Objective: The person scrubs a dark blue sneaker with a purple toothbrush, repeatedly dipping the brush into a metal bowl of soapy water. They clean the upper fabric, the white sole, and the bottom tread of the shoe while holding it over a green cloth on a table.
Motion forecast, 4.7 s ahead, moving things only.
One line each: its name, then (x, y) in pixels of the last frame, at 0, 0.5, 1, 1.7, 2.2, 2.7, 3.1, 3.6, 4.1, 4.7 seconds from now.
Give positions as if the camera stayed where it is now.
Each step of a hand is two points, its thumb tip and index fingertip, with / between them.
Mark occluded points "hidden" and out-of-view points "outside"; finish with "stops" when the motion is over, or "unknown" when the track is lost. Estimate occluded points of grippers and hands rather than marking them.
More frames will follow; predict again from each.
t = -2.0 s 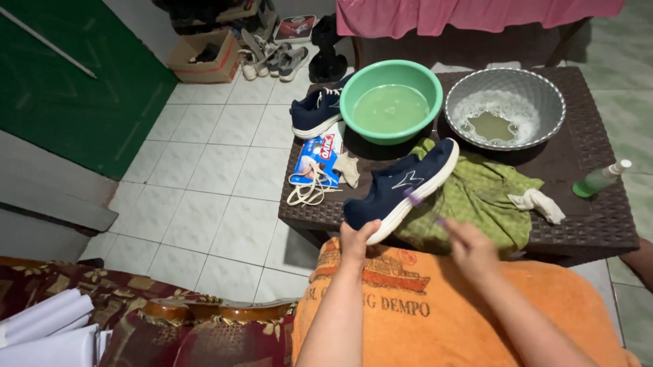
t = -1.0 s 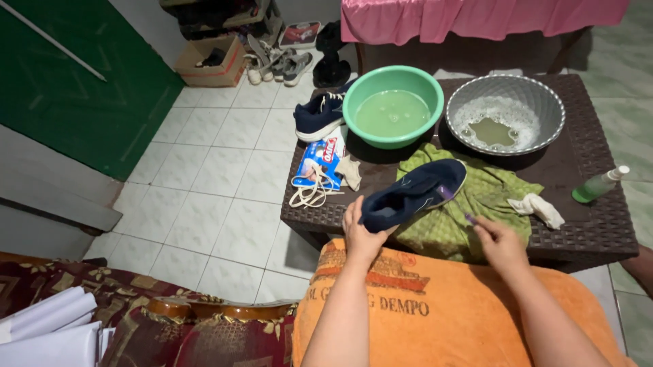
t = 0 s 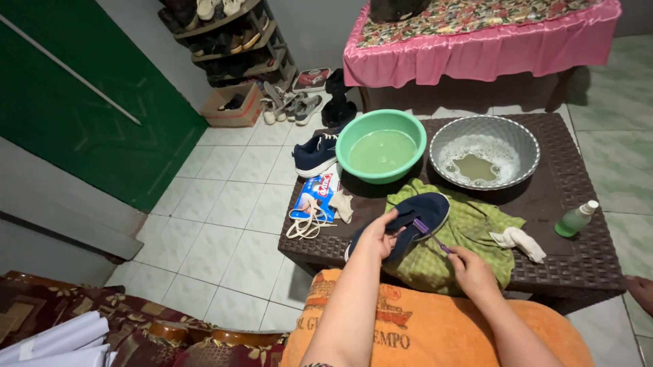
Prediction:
dark blue sneaker without laces: (404, 224) (392, 218) (380, 219) (362, 225) (373, 229) (381, 227) (375, 224) (386, 229) stops
purple toothbrush: (434, 238) (448, 231) (416, 246) (405, 250) (465, 183) (415, 151) (409, 155) (419, 232) (416, 245) (444, 220)
left hand: (397, 209)/(401, 214) (379, 228)/(387, 226) (374, 222)/(381, 218) (350, 219)/(367, 224) (353, 229)/(379, 216) (354, 229)/(388, 215) (352, 222)/(384, 212) (357, 227)/(388, 215) (356, 226)/(386, 214) (409, 244)/(412, 245)
right hand: (451, 255)/(447, 249) (461, 254)/(457, 249) (428, 263)/(426, 255) (415, 269)/(412, 258) (473, 198)/(490, 195) (430, 158)/(430, 158) (428, 158)/(429, 158) (435, 254)/(429, 243) (432, 271)/(427, 252) (455, 249)/(456, 235)

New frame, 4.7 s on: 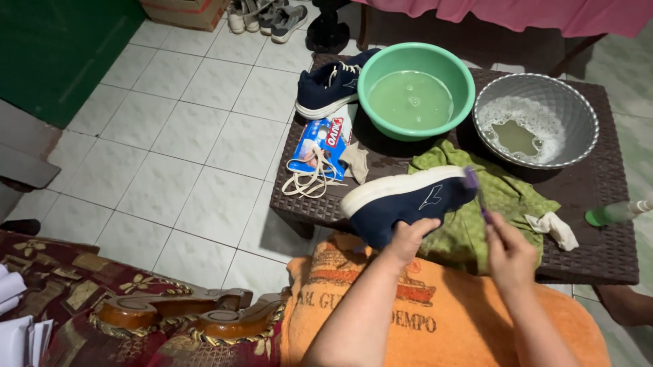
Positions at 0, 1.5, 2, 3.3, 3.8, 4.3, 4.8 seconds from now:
purple toothbrush: (480, 197) (476, 203) (430, 217) (449, 200) (445, 200) (474, 199) (476, 213)
left hand: (438, 220)/(439, 220) (431, 226)/(428, 233) (394, 196)/(424, 187) (422, 208)/(419, 201) (432, 226)/(429, 226) (418, 216)/(418, 207) (398, 198)/(407, 193)
right hand: (488, 230)/(492, 215) (482, 233)/(484, 218) (451, 246)/(443, 226) (464, 238)/(457, 213) (454, 231)/(453, 216) (476, 227)/(479, 210) (490, 244)/(488, 227)

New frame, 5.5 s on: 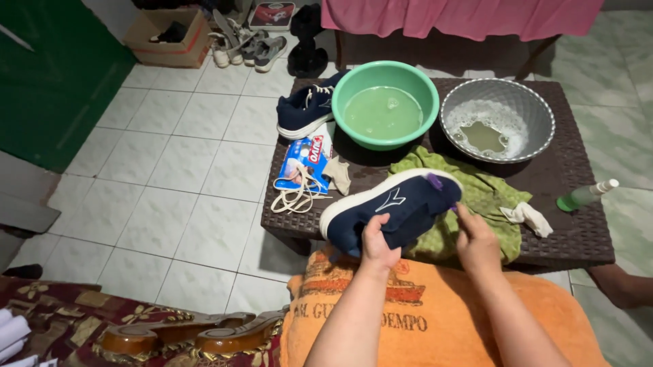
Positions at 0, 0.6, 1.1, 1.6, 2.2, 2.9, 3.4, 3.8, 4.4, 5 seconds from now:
dark blue sneaker without laces: (391, 209) (399, 219) (391, 220) (398, 217) (393, 217) (411, 197) (410, 193) (406, 197) (407, 190) (405, 192)
purple toothbrush: (446, 197) (448, 206) (420, 225) (389, 245) (463, 197) (413, 211) (441, 191) (438, 189) (459, 188) (413, 120)
left hand: (395, 212)/(398, 206) (422, 239)/(417, 236) (420, 240)/(415, 251) (409, 233)/(414, 242) (420, 237)/(416, 243) (360, 188)/(409, 180) (357, 190)/(405, 180) (388, 185)/(409, 186) (408, 219)/(380, 192) (374, 218)/(348, 186)
right hand: (462, 226)/(455, 205) (455, 239)/(453, 222) (442, 264)/(435, 243) (418, 268)/(410, 252) (472, 228)/(468, 212) (443, 236)/(431, 218) (455, 231)/(444, 211) (462, 221)/(453, 197) (471, 212)/(469, 197) (434, 132)/(429, 128)

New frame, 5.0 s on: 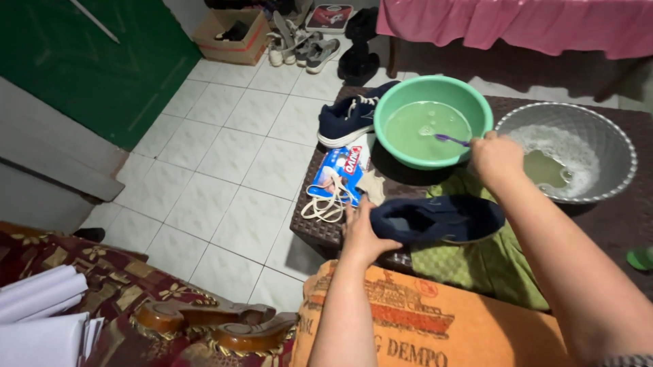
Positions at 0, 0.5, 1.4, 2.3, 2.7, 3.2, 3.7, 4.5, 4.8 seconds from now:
dark blue sneaker without laces: (437, 219) (436, 212) (427, 204) (440, 225) stops
purple toothbrush: (457, 141) (494, 139) (460, 226) (475, 225) (495, 226) (460, 242) (436, 243) (483, 216) (471, 143)
left hand: (400, 243)/(376, 205) (407, 219)/(387, 204) (389, 208)/(374, 205) (405, 236)/(386, 205) (405, 234)/(386, 204) (403, 229)/(383, 203) (405, 247)/(391, 210) (429, 214)/(404, 206) (425, 200)/(404, 212)
right hand: (480, 156)/(475, 150) (514, 165)/(509, 159) (470, 249)/(467, 240) (483, 250)/(481, 249) (493, 253)/(490, 254) (471, 267)/(466, 270) (458, 263)/(453, 260) (491, 242)/(492, 233) (491, 167)/(487, 160)

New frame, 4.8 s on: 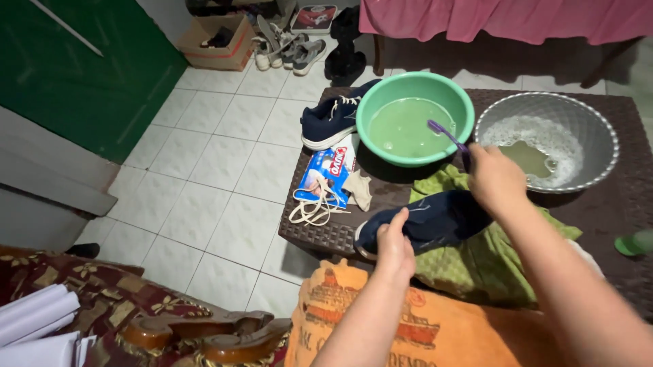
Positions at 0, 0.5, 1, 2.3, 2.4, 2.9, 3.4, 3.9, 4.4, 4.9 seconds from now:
purple toothbrush: (452, 140) (426, 138) (472, 218) (465, 220) (489, 207) (418, 222) (482, 202) (439, 233) (478, 220) (452, 224)
left hand: (409, 200)/(391, 213) (423, 201)/(420, 208) (411, 205)/(409, 208) (429, 204)/(414, 210) (432, 216)/(418, 210) (430, 241)/(419, 207) (432, 234)/(420, 210) stops
right hand: (473, 162)/(469, 155) (449, 143)/(446, 140) (492, 247)/(485, 230) (485, 261)/(477, 236) (494, 247)/(489, 226) (450, 250)/(438, 229) (488, 241)/(481, 220) (470, 258)/(461, 244) (495, 257)/(488, 234) (475, 260)/(465, 243)

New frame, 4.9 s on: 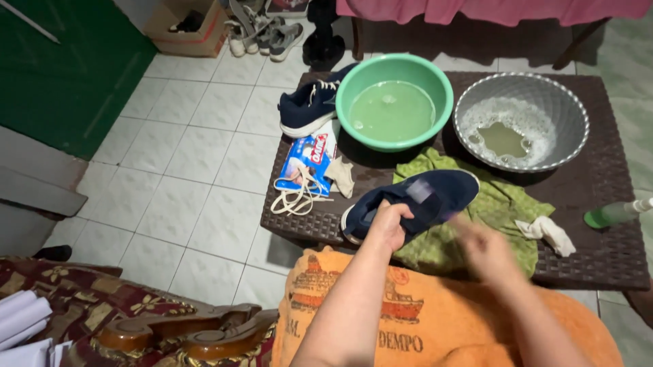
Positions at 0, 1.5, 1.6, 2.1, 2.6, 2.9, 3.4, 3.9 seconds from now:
purple toothbrush: (436, 204) (445, 222) (446, 222) (484, 187) (458, 212) (452, 219) (447, 213) (415, 222)
left hand: (414, 216)/(405, 192) (392, 182)/(415, 180) (391, 178)/(416, 179) (426, 198)/(406, 195) (388, 203)/(369, 180) (391, 199)/(364, 175) (373, 238)/(333, 192) (381, 234)/(353, 204)
right hand: (458, 238)/(449, 222) (456, 261)/(462, 230) (470, 257)/(465, 236) (491, 231)/(488, 208) (464, 248)/(465, 225) (453, 256)/(450, 232) (451, 248)/(450, 227) (435, 249)/(426, 224)

